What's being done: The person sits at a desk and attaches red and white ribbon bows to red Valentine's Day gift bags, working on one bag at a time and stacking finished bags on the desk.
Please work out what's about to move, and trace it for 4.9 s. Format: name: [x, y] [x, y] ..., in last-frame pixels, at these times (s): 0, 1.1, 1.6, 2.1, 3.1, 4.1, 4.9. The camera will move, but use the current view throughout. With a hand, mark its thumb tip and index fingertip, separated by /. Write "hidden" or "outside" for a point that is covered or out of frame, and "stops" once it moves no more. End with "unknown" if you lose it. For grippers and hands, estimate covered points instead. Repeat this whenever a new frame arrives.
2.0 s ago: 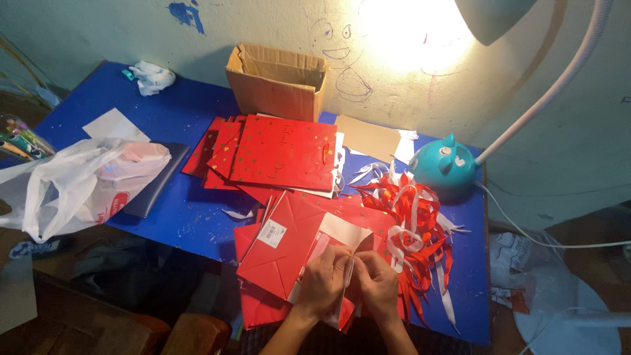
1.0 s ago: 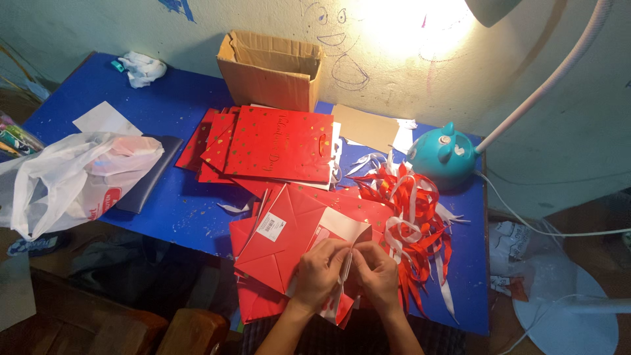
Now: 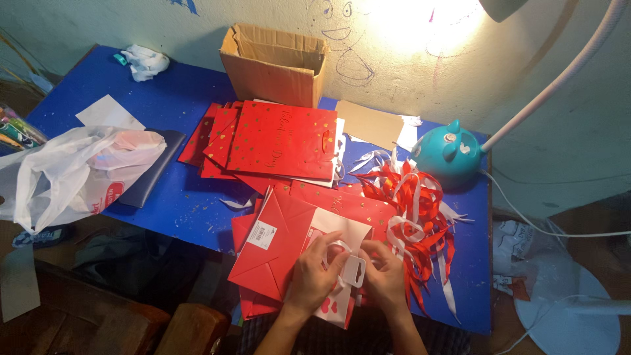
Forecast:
white ribbon: [340, 251] [327, 249] [329, 259] [335, 253] [339, 256] stops
left hand: [346, 254]/[339, 236] [335, 246]/[333, 249] [340, 245]/[336, 244] [338, 244]/[339, 236] [347, 250]/[350, 242] [352, 251]/[345, 243] [348, 253]/[351, 241]

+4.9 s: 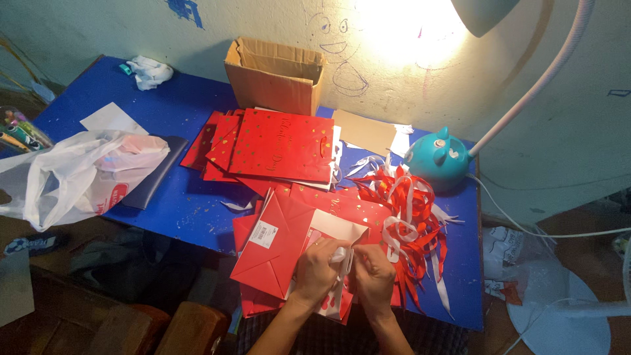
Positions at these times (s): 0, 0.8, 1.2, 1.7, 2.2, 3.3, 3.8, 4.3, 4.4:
white ribbon: [339, 255] [303, 266] [274, 239] [272, 244] [271, 249] [273, 249] [273, 251] [271, 256] [272, 257]
left hand: [344, 256]/[347, 244] [281, 230]/[278, 222] [351, 296]/[342, 269] [343, 279]/[338, 276] [347, 284]/[333, 277] [343, 274]/[333, 274] [347, 273]/[337, 273] [342, 270]/[332, 268] [341, 269]/[332, 268]
right hand: [355, 253]/[353, 251] [358, 251]/[356, 243] [360, 249]/[357, 241] [368, 253]/[357, 245] [348, 290]/[348, 274] [347, 282]/[347, 274] [348, 280]/[351, 268] [347, 275]/[351, 263] [344, 279]/[346, 267]

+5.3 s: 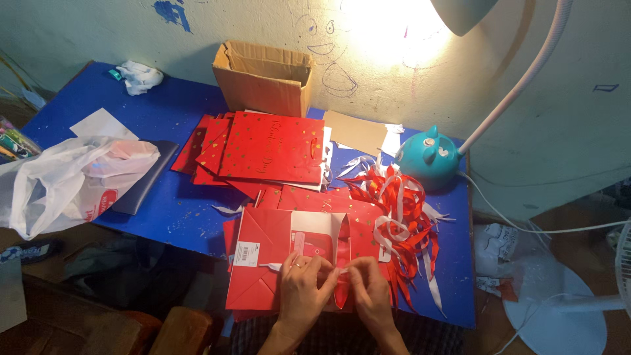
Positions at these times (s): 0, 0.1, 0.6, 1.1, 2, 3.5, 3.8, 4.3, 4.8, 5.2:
left hand: [338, 270]/[328, 270] [338, 271]/[328, 271] [337, 271]/[328, 271] [336, 271]/[326, 271] [335, 272]/[325, 273] [334, 281]/[332, 269] [329, 281]/[332, 272] [327, 279]/[329, 276] [329, 280]/[333, 277] [341, 278]/[330, 273]
right hand: [351, 268]/[350, 265] [352, 269]/[352, 262] [352, 270]/[350, 270] [350, 268]/[349, 268] [340, 278]/[343, 271] [339, 278]/[341, 269] [340, 278]/[341, 271] [346, 275]/[345, 273] [348, 281]/[343, 274] [350, 283]/[344, 273]

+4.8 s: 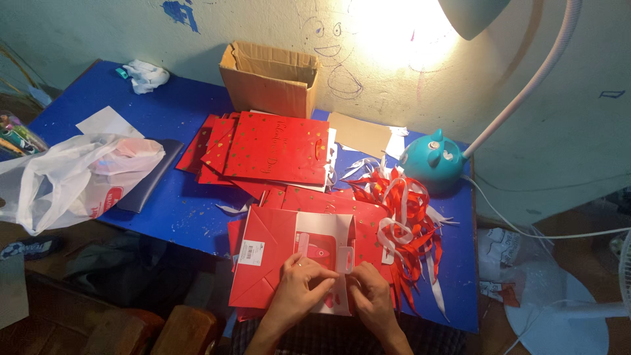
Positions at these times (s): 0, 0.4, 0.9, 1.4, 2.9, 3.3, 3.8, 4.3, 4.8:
red and cream gift bag with barcode: [292, 259] [293, 259] [294, 260] [297, 260] [300, 255] [302, 244] [299, 250] hidden hidden
white ribbon: [337, 277] [342, 277] [373, 292] [390, 253] [408, 239] stops
red gift bag with gold hearts: [278, 149] [278, 149] [278, 149] [278, 149] [278, 149] [278, 149] [284, 164] [298, 242] [296, 241]
left hand: [332, 282]/[335, 279] [344, 280]/[332, 275] [334, 276]/[328, 266] [334, 276]/[328, 264] [330, 257]/[329, 257] [326, 193]/[310, 161] [319, 190]/[314, 193] [338, 254]/[333, 244] [350, 256]/[334, 251]
right hand: [351, 283]/[345, 276] [352, 285]/[346, 275] [382, 261]/[373, 250] [405, 205]/[404, 190] [335, 259]/[332, 240] [328, 241]/[326, 235] [331, 242]/[329, 229] [378, 233]/[365, 220] [363, 246]/[350, 241]

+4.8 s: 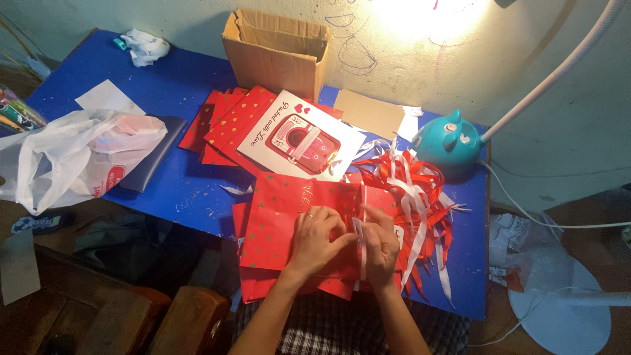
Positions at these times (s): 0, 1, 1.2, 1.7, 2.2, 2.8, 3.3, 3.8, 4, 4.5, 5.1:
left hand: [356, 240]/[340, 234] [346, 231]/[345, 224] [348, 229]/[349, 216] [345, 229]/[344, 224] [341, 228]/[339, 224] [343, 228]/[336, 210] [342, 226]/[339, 217] [338, 228]/[341, 218] [333, 223]/[332, 222] [336, 222]/[335, 220] [341, 223]/[336, 213]
right hand: [370, 231]/[356, 225] [355, 232]/[356, 224] [353, 232]/[354, 224] [350, 236]/[354, 233] [359, 241]/[358, 226] [354, 231]/[352, 225] [357, 238]/[351, 221] [353, 241]/[349, 223] [348, 239]/[348, 223] [347, 236]/[347, 219] [358, 253]/[345, 215]

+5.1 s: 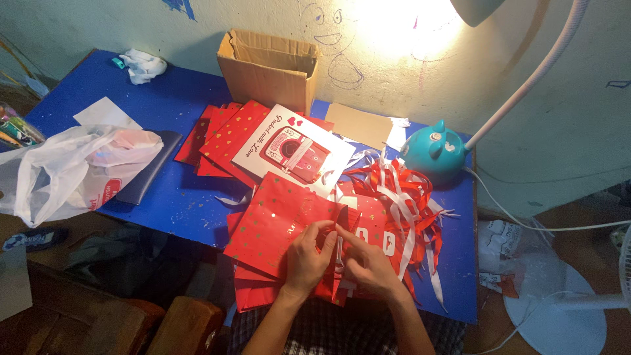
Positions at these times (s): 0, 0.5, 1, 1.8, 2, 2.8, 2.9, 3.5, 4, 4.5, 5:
left hand: [334, 232]/[330, 222] [331, 235]/[332, 224] [323, 239]/[323, 235] [327, 230]/[322, 230] [333, 232]/[327, 226] [332, 233]/[331, 222] [333, 234]/[331, 222] [336, 236]/[339, 222] stops

